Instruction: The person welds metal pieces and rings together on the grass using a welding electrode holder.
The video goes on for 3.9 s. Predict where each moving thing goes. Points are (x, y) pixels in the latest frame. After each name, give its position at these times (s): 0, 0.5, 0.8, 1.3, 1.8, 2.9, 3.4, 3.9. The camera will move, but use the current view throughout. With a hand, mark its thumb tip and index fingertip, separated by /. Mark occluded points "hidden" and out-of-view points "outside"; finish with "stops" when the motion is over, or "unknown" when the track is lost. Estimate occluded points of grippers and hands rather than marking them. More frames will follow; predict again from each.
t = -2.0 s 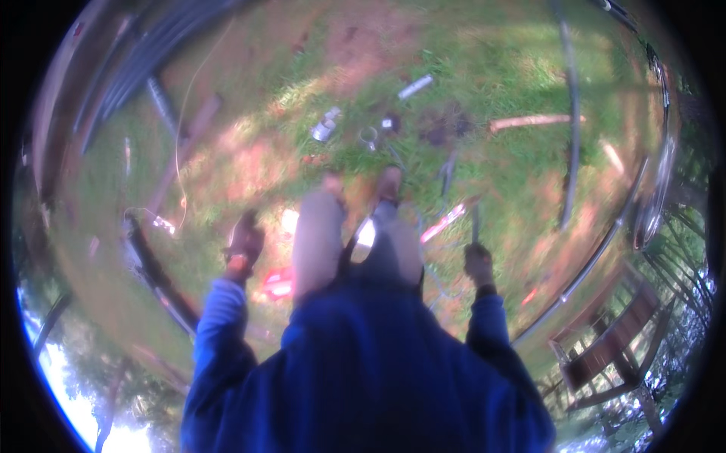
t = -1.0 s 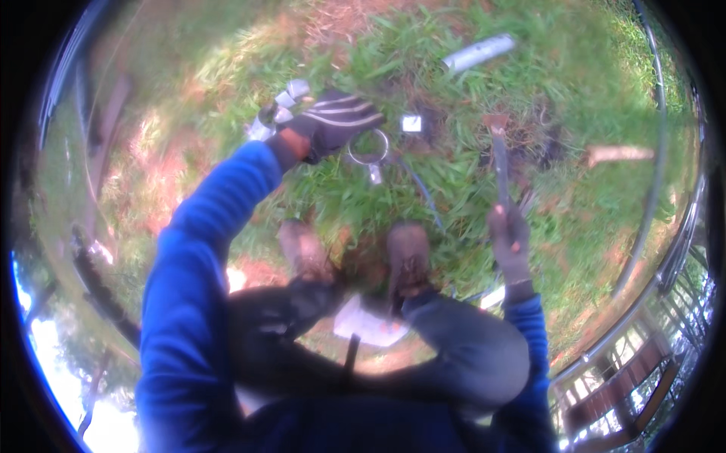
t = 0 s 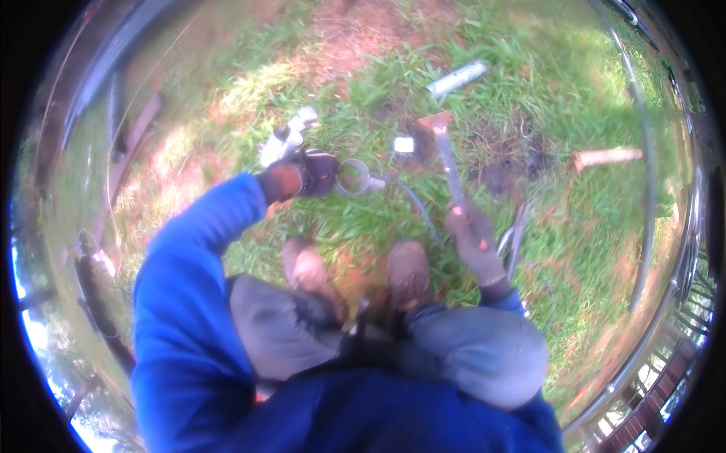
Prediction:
metal-handled hammer: (448, 164) (408, 188) (400, 190) (398, 197) (399, 198) (402, 189) (417, 180) (411, 189)
left hand: (323, 180)/(328, 172) (349, 210)/(357, 215) (347, 209)/(354, 210) (344, 208)/(351, 209) (343, 203)/(350, 204) (336, 202)/(351, 202) (339, 195)/(335, 172) (343, 201)/(341, 187)
right hand: (454, 213)/(451, 213) (427, 231)/(432, 210) (426, 236)/(430, 211) (426, 237)/(429, 221) (427, 239)/(429, 221) (421, 240)/(426, 227) (430, 225)/(434, 206) (427, 235)/(429, 214)

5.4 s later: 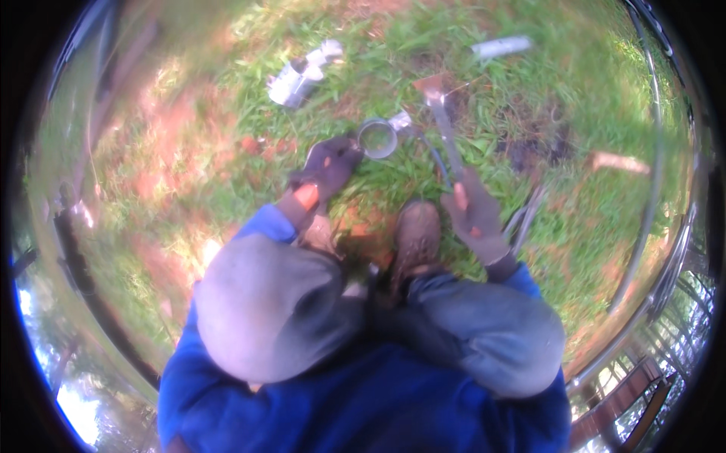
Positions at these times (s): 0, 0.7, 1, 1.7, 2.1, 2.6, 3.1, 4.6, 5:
metal ring with square piece: (379, 137) (384, 128) (385, 129) (383, 126) (379, 127) (371, 145) (363, 139) (345, 124) (335, 123)
metal-handled hammer: (446, 131) (450, 140) (448, 139) (446, 135) (425, 144) (439, 145) (420, 161) (521, 161) (521, 161)
left hand: (360, 153)/(357, 144) (382, 164)/(381, 163) (382, 163)/(380, 163) (375, 167)/(381, 162) (376, 176)/(381, 163) (357, 174)/(356, 173) (349, 166)/(348, 176) (316, 121)/(312, 122) (307, 117)/(305, 120)
right hand: (455, 189)/(466, 169) (450, 182)/(451, 182) (447, 182)/(448, 178) (446, 181)/(447, 183) (444, 188)/(444, 190) (451, 197)/(454, 182) (437, 207)/(444, 184) (509, 236)/(509, 244) (519, 247)/(519, 240)

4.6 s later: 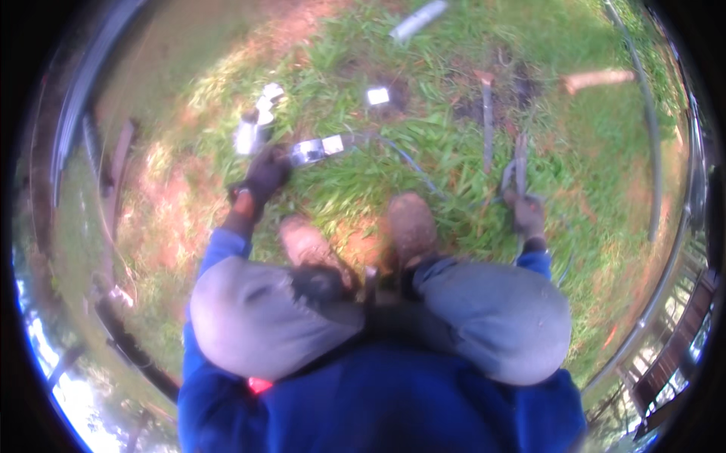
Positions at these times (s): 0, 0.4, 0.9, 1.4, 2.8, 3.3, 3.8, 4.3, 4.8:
welding electrode holder: (520, 172) (522, 167) (429, 165) (407, 171) (387, 166) (387, 164) (394, 162) (408, 159) (395, 161)
right hand: (508, 195)/(514, 203) (513, 202)/(512, 194) (447, 210)/(457, 181) (434, 222)/(443, 189) (415, 208)/(420, 178) (413, 211)/(419, 180) (418, 212)/(424, 179) (425, 212)/(435, 180) (419, 208)/(428, 176)

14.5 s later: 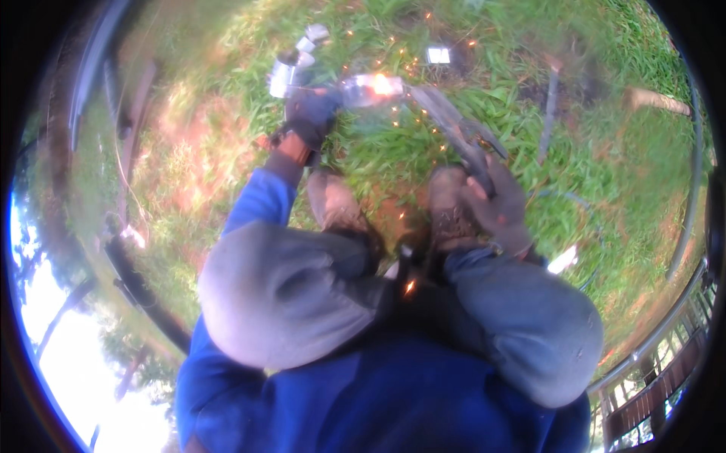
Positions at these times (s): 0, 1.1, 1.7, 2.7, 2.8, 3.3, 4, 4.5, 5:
welding electrode holder: (457, 130) (446, 131) (453, 132) (449, 132) stops

